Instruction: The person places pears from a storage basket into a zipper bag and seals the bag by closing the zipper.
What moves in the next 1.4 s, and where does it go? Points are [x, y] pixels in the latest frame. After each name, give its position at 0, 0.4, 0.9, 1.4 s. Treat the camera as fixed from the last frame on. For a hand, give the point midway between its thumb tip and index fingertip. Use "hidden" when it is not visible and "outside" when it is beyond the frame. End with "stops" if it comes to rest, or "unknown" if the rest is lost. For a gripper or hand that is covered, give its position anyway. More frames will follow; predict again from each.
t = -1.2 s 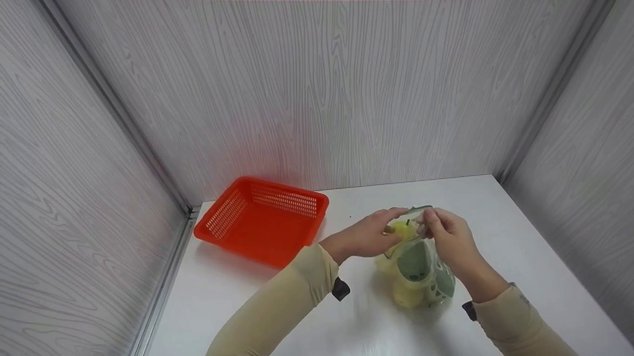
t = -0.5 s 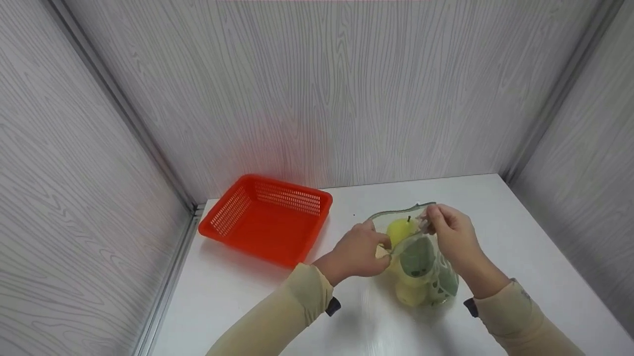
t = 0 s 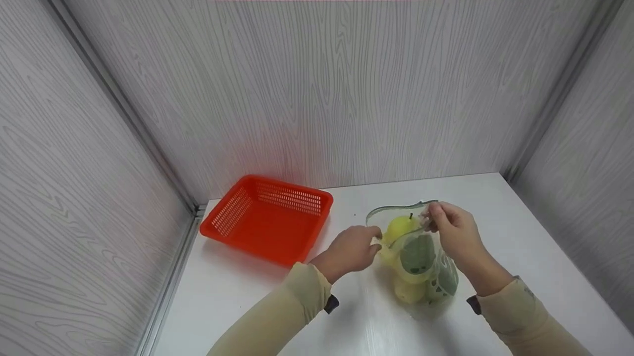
clear zipper bag of pears: [416, 259] [414, 255] [387, 252] [393, 261]
left hand: [377, 238] [366, 223] [364, 197] [383, 253]
right hand: [422, 205] [431, 201] [426, 216] [421, 227]

